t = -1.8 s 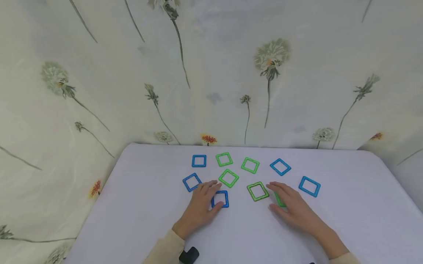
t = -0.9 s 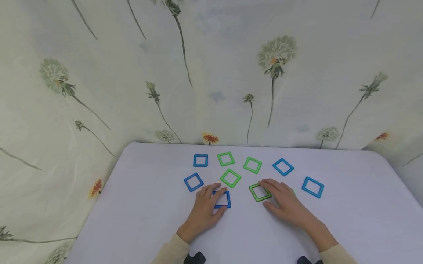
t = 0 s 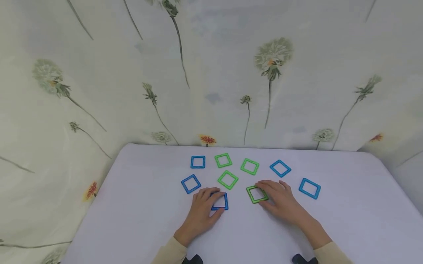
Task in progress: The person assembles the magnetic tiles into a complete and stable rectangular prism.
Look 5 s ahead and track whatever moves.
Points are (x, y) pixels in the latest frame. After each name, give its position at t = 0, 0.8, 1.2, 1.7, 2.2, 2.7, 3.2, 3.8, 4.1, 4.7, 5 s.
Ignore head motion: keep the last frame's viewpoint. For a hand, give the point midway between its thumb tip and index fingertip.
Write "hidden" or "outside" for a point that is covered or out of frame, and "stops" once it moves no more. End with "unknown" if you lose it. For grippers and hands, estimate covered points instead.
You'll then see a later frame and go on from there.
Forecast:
blue square magnetic tile: (219, 201) (220, 201) (220, 202) (222, 202) (225, 202) (225, 201) (227, 201) stops
green square magnetic tile: (257, 193) (256, 194) (256, 199) (255, 205) (252, 204) (250, 203) stops
left hand: (232, 199) (232, 198) (233, 199) (235, 199) (237, 200) (237, 199) (239, 199) stops
right hand: (264, 191) (263, 191) (262, 196) (260, 201) (258, 201) (256, 200) stops

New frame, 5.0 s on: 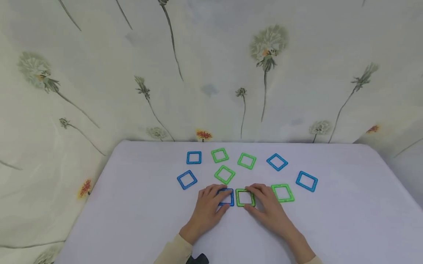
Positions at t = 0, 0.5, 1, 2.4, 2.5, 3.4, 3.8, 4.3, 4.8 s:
left hand: (238, 195) (240, 194) (240, 193) (240, 194) (240, 193) (239, 171) (238, 170) stops

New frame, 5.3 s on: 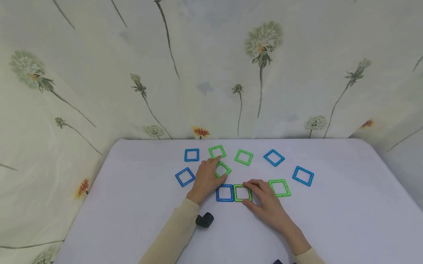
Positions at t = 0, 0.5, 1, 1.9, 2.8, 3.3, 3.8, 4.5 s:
green square magnetic tile: (221, 170) (220, 169) (217, 169) (210, 175) (210, 178) (210, 182) (211, 186) (212, 190)
left hand: (231, 164) (234, 163) (231, 164) (221, 173) (221, 179) (220, 182) (221, 185) (222, 189)

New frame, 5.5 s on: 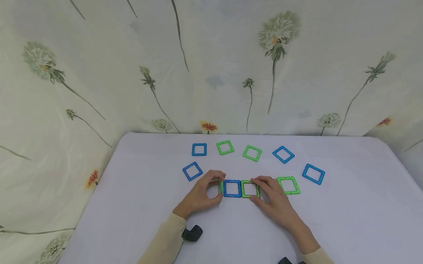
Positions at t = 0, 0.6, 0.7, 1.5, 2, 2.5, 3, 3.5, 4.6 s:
right hand: (257, 187) (257, 187) (257, 187) (257, 187) (257, 186) (257, 186) (261, 183) (280, 180) (246, 161)

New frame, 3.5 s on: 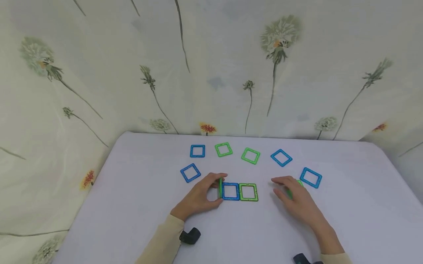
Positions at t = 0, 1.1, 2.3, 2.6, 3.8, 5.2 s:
green square magnetic tile: (223, 150) (223, 150) (223, 150) (223, 150) (224, 153) (231, 165)
right hand: (278, 183) (244, 163) (233, 155) (233, 155) (232, 154) (238, 160)

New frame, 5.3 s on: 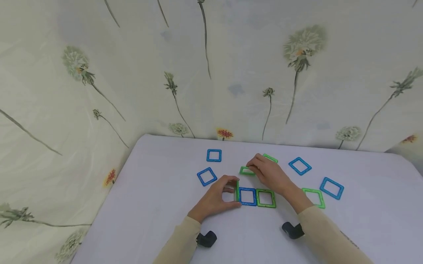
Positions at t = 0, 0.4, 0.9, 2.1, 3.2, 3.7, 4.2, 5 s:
green square magnetic tile: (248, 171) (249, 172) (249, 176) (248, 182) stops
right hand: (255, 167) (256, 169) (256, 172) (255, 177) (255, 180) (255, 179) (256, 179) (257, 177)

